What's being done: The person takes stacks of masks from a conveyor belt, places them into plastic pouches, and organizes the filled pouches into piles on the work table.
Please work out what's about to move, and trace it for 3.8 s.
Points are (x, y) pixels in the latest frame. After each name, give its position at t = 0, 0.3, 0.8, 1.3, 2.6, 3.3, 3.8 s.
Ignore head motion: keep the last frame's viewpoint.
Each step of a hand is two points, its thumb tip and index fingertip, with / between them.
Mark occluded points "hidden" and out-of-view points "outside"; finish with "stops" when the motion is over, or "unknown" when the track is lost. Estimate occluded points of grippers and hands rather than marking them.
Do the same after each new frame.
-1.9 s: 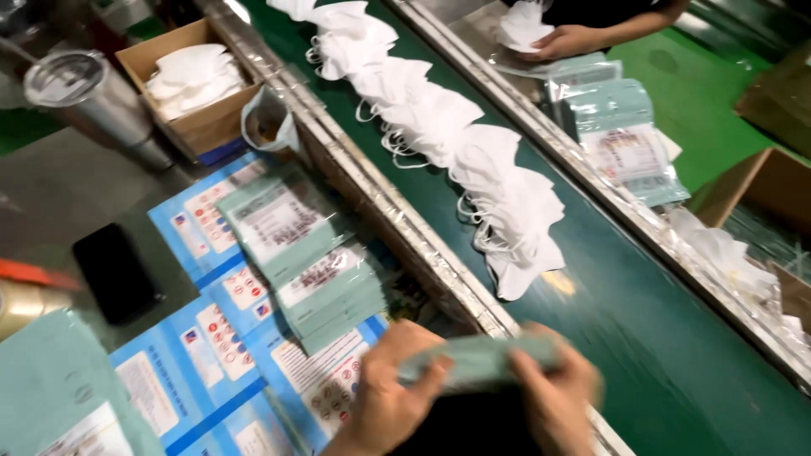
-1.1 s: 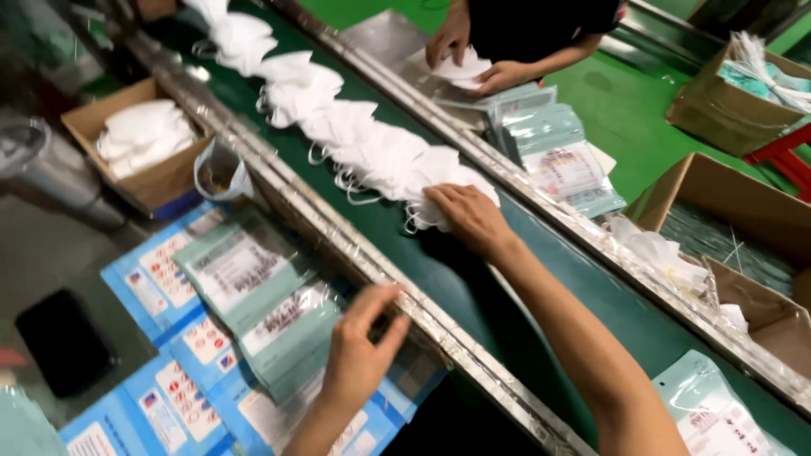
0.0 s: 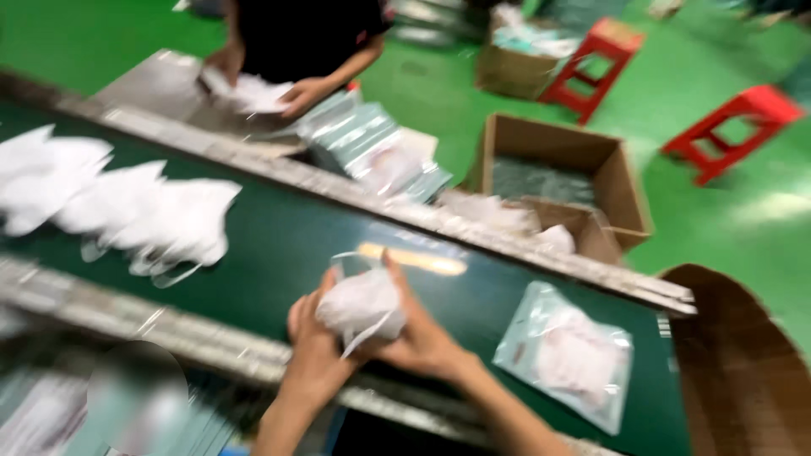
stack of white masks: (361, 308) (375, 324) (382, 355) (381, 331) outside outside outside
stack of white masks: (177, 222) (177, 222) (177, 222) (177, 222) (269, 280) (374, 317) (395, 332)
left hand: (381, 341)/(324, 265) (389, 360)/(335, 284) (378, 357)/(327, 297) (156, 454)/(154, 448) outside (347, 333)/(323, 302) (401, 375)/(349, 291)
right hand: (372, 336)/(374, 275) (377, 349)/(390, 272) (390, 372)/(389, 296) (401, 322)/(398, 300) (334, 335)/(244, 287) (395, 364)/(389, 279) (397, 363)/(392, 300)

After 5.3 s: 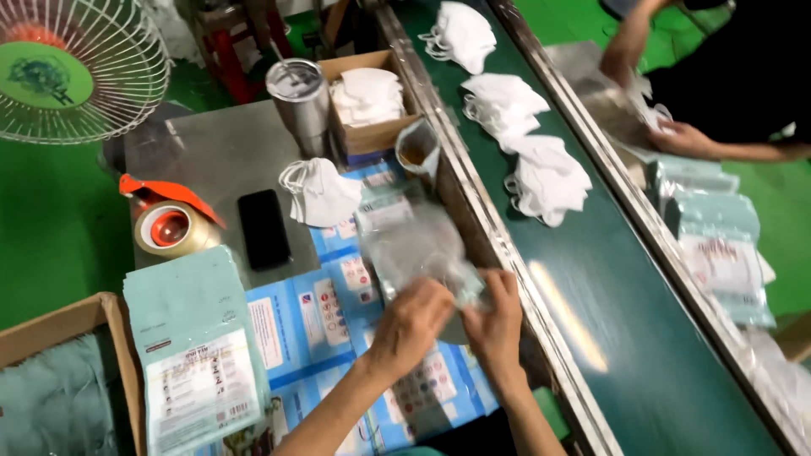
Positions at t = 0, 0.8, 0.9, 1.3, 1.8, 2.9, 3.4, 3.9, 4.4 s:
stack of white masks: (433, 272) (520, 298) (512, 290) (544, 350) (551, 346) outside outside outside outside
teal plastic mask pouch: (416, 253) (502, 287) (507, 287) (539, 344) (554, 340) outside outside stops
stack of white masks: (547, 177) (547, 177) (547, 177) (547, 177) (547, 177) (547, 177) (578, 303) (614, 350) (611, 344)
left hand: (438, 302)/(436, 297) (504, 356)/(496, 332) (520, 371)/(518, 357) (529, 344)/(534, 317) (492, 313)/(492, 314) (588, 363)/(601, 326) (598, 311)/(630, 252) (618, 345)/(640, 310) (618, 346)/(648, 274)
right hand: (461, 295)/(473, 281) (528, 345)/(519, 329) (531, 340)/(522, 320) (523, 378)/(531, 360) (596, 365)/(596, 353) outside (627, 319)/(627, 284) (631, 381)/(723, 343) (628, 353)/(706, 322)

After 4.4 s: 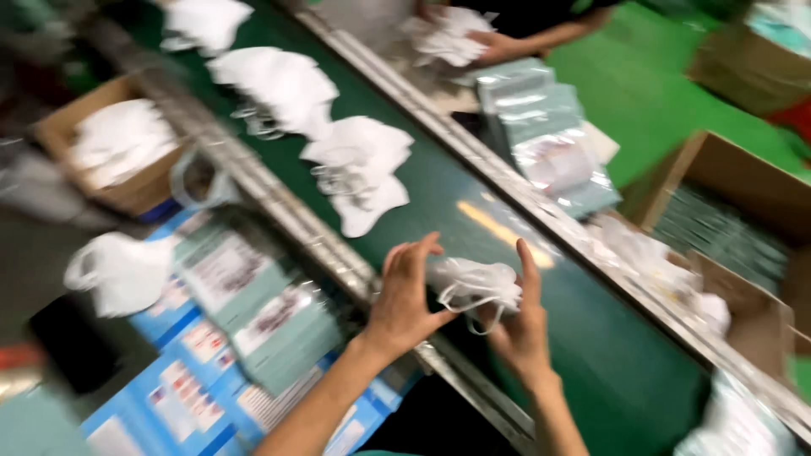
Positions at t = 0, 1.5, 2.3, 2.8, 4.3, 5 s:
stack of white masks: (475, 286) (484, 303) (285, 342) (268, 343) (329, 390) (674, 377)
teal plastic mask pouch: (222, 270) (222, 270) (232, 320) (221, 315) (319, 379) (665, 377)
left hand: (458, 307)/(442, 236) (461, 316)/(462, 252) (273, 334)/(275, 316) (287, 351)/(278, 352) (274, 342)/(279, 334) (386, 331)/(383, 303)
right hand: (468, 310)/(520, 244) (505, 321)/(510, 290) (299, 309)/(305, 294) (309, 315)/(312, 296) (395, 308)/(394, 306) (553, 369)/(566, 305)

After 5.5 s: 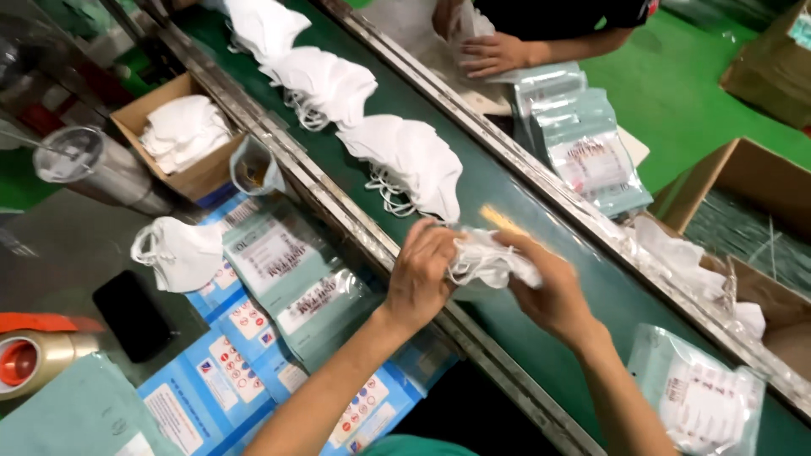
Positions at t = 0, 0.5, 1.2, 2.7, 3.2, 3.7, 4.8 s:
stack of white masks: (488, 260) (502, 258) (436, 268) (371, 224) hidden hidden outside
teal plastic mask pouch: (272, 253) (272, 253) (271, 256) (360, 202) (419, 257) (427, 322) outside
stack of white masks: (405, 162) (405, 162) (405, 162) (405, 162) (405, 162) (405, 162) (473, 284)
left hand: (451, 270)/(459, 232) (490, 311)/(474, 228) (312, 284)/(317, 276) unknown
right hand: (501, 280)/(497, 238) (493, 299)/(534, 243) (457, 266)/(455, 263) (390, 271)/(384, 260) (421, 291)/(422, 283) (454, 293)/(452, 295) (486, 301)/(479, 263)

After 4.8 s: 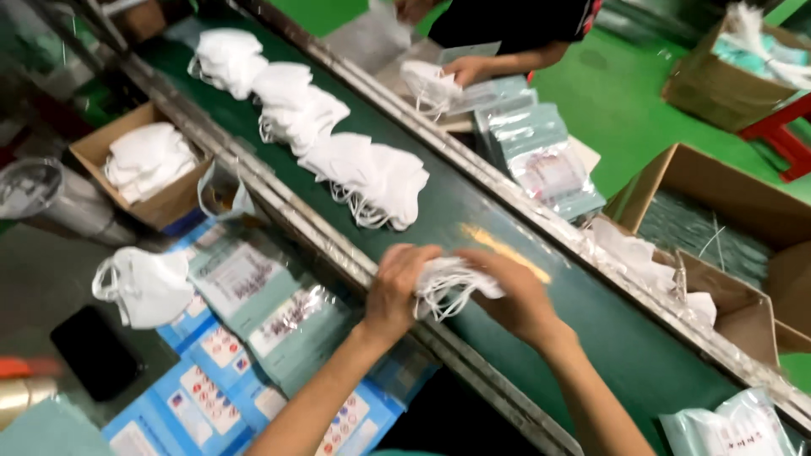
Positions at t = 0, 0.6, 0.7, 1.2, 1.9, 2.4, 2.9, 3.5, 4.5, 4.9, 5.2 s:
stack of white masks: (454, 282) (485, 301) (490, 306) (457, 274) (325, 328) (339, 316) (328, 307) (380, 355) (708, 415) hidden hidden
teal plastic mask pouch: (234, 276) (234, 276) (234, 276) (228, 302) (255, 310) (253, 320) (291, 319) (357, 352) (694, 418) (699, 428) (699, 428)
stack of white masks: (370, 177) (370, 177) (370, 177) (370, 177) (370, 177) (370, 177) (370, 177) (370, 177) (468, 257) (449, 254) (490, 285)
left hand: (436, 286)/(429, 246) (470, 333)/(451, 257) (468, 325)/(455, 256) (296, 315)/(294, 310) (268, 324)/(265, 318) (323, 332)/(305, 310) (388, 377)/(383, 349) (327, 345)/(332, 342) (420, 268)/(417, 235) (436, 283)/(439, 238) (460, 292)/(456, 253)
right hand: (467, 294)/(458, 258) (465, 332)/(515, 261) (465, 335)/(512, 268) (463, 287)/(458, 287) (317, 314)/(327, 305) (341, 306)/(352, 270) (379, 313)/(368, 302) (431, 321)/(434, 301) (573, 368)/(578, 309) (482, 264)/(463, 235) (492, 317)/(553, 238)

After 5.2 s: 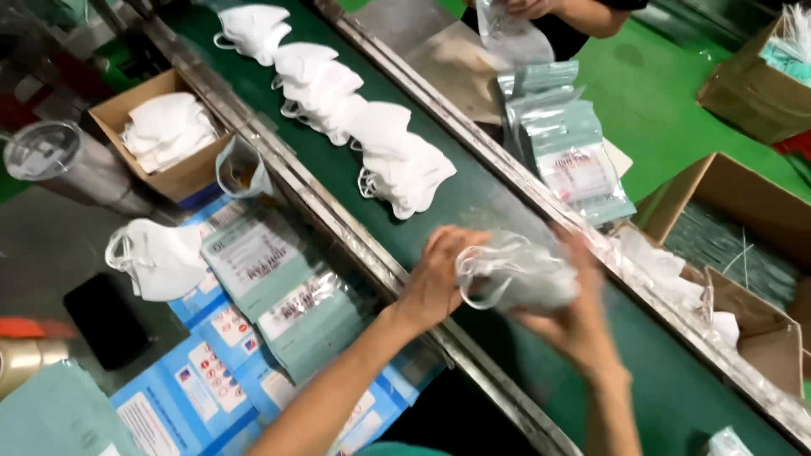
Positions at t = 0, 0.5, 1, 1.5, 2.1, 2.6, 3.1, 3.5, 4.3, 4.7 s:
stack of white masks: (513, 272) (495, 286) (476, 267) (305, 308) (313, 323) (319, 273) (355, 324) (393, 378) hidden hidden
teal plastic mask pouch: (251, 260) (251, 260) (229, 277) (215, 296) (247, 302) (283, 283) (261, 413) (336, 392) (575, 431) hidden
left hand: (481, 275)/(480, 236) (487, 309)/(473, 237) (308, 290)/(309, 285) (297, 309)/(295, 297) (305, 325)/(264, 305) (376, 345)/(373, 337) (359, 366)/(358, 355) (352, 349)/(355, 334) (487, 391)/(488, 344) (413, 320)/(416, 299)
right hand: (513, 305)/(590, 228) (476, 316)/(540, 247) (493, 276)/(493, 278) (329, 285)/(334, 272) (355, 298)/(361, 281) (377, 306)/(370, 304) (416, 349)/(421, 335) (468, 320)/(466, 322) (593, 416)/(601, 393) (443, 230)/(422, 184)

